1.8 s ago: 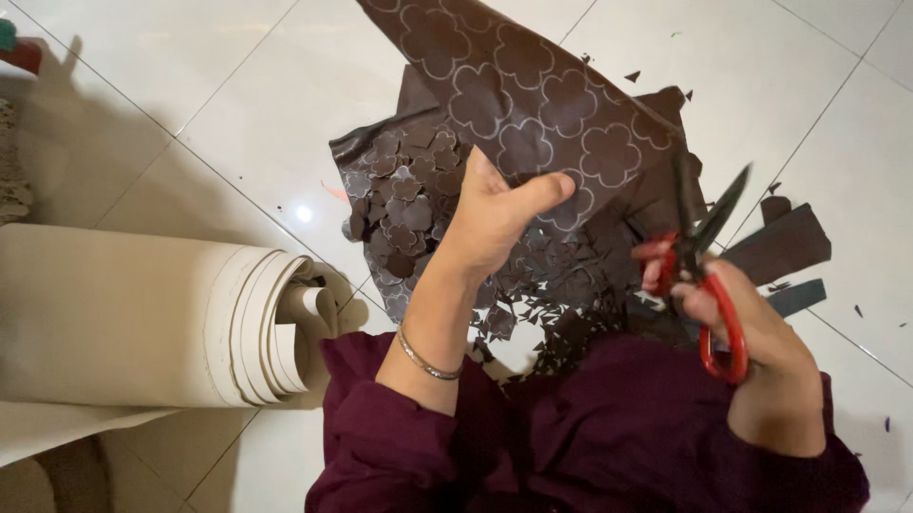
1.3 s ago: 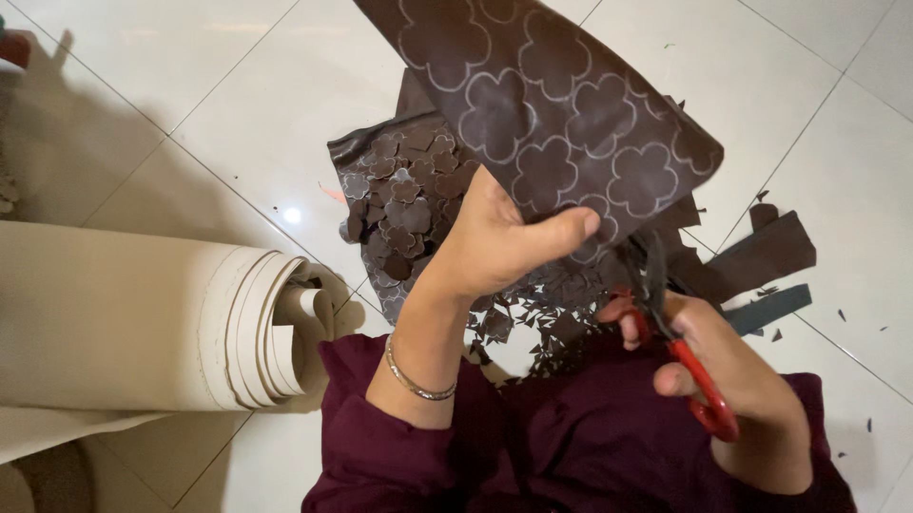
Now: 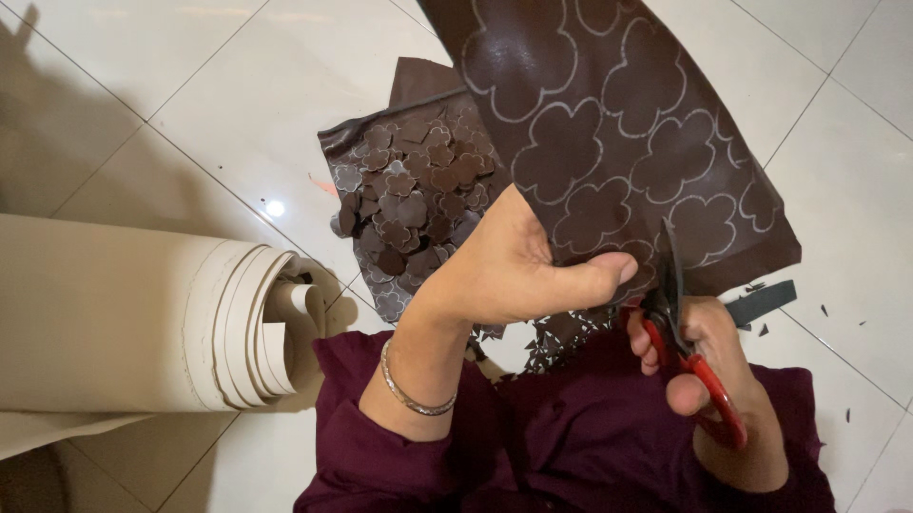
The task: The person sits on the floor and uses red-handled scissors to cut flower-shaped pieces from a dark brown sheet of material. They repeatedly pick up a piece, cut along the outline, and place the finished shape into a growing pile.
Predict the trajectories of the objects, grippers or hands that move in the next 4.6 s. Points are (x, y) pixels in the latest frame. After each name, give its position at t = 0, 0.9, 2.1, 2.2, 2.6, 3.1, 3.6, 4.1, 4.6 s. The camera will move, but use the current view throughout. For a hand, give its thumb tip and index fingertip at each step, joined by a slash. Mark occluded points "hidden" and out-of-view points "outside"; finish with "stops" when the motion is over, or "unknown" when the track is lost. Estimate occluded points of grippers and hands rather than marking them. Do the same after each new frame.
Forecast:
brown sheet with flower outlines: (616, 135) (645, 142) (664, 163) (667, 165) (663, 162) (669, 168) (677, 176) (687, 185) (687, 172)
left hand: (620, 273)/(622, 218) (633, 293)/(656, 191) (646, 315)/(666, 246) (650, 317)/(672, 247) (643, 310)/(663, 246) (637, 320)/(666, 246) (632, 335)/(672, 276) (637, 354)/(678, 292) (634, 333)/(674, 227)
right hand: (700, 404)/(649, 349) (695, 385)/(630, 336) (655, 328)/(645, 336) (658, 317)/(646, 331) (673, 347)/(649, 336) (676, 333)/(649, 330) (663, 328)/(643, 338) (702, 382)/(665, 374) (712, 371)/(671, 348)

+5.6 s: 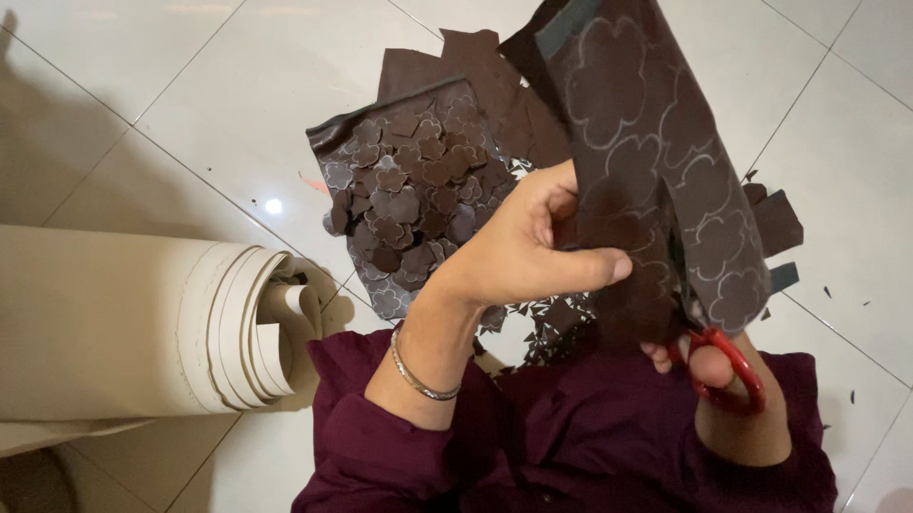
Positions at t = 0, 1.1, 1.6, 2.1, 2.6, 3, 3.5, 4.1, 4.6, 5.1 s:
red-handled scissors: (696, 325) (657, 293) (635, 275) (660, 289) (660, 295) (659, 298) (663, 304) (648, 302) (655, 297) (658, 294)
brown sheet with flower outlines: (649, 164) (596, 144) (585, 138) (596, 150) (608, 152) (616, 150) (627, 154) (611, 166) (614, 170) (628, 181)
left hand: (626, 267)/(640, 214) (617, 194)/(615, 167) (594, 190)/(596, 168) (588, 212)/(583, 181) (593, 226)/(599, 195) (599, 234)/(603, 204) (604, 242)/(607, 227) (605, 220)/(607, 195) (605, 232)/(608, 166) (610, 247)/(622, 181)
right hand: (708, 346)/(677, 334) (625, 311)/(646, 300) (631, 296)/(633, 296) (655, 314)/(627, 267) (645, 314)/(631, 275) (644, 318)/(632, 305) (649, 323)/(646, 312) (630, 314)/(639, 255) (649, 328)/(646, 329) (664, 333)/(666, 311)

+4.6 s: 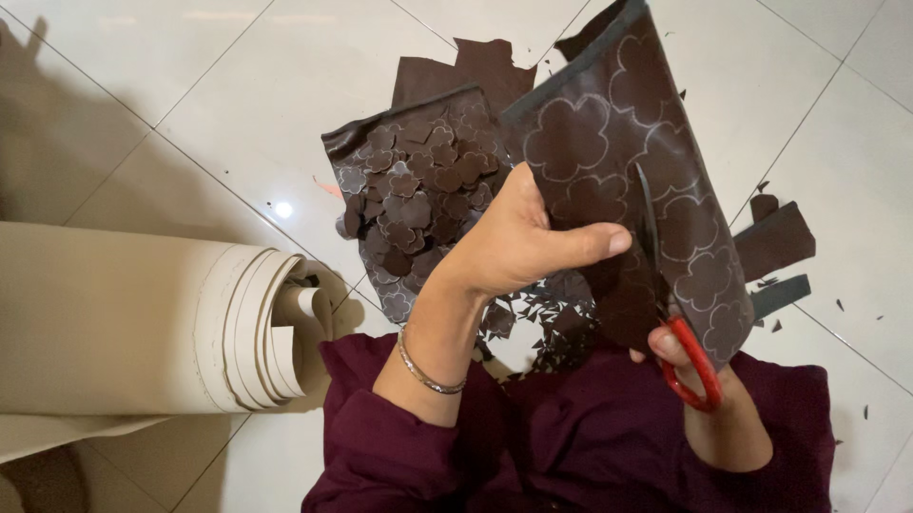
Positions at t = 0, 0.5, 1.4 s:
brown sheet with flower outlines: (631, 182) (643, 193) (655, 202)
left hand: (620, 242)/(624, 178) (625, 258)/(637, 193) (624, 269)/(642, 219)
right hand: (660, 337)/(657, 338) (674, 343)/(676, 321) (658, 323)/(655, 308)

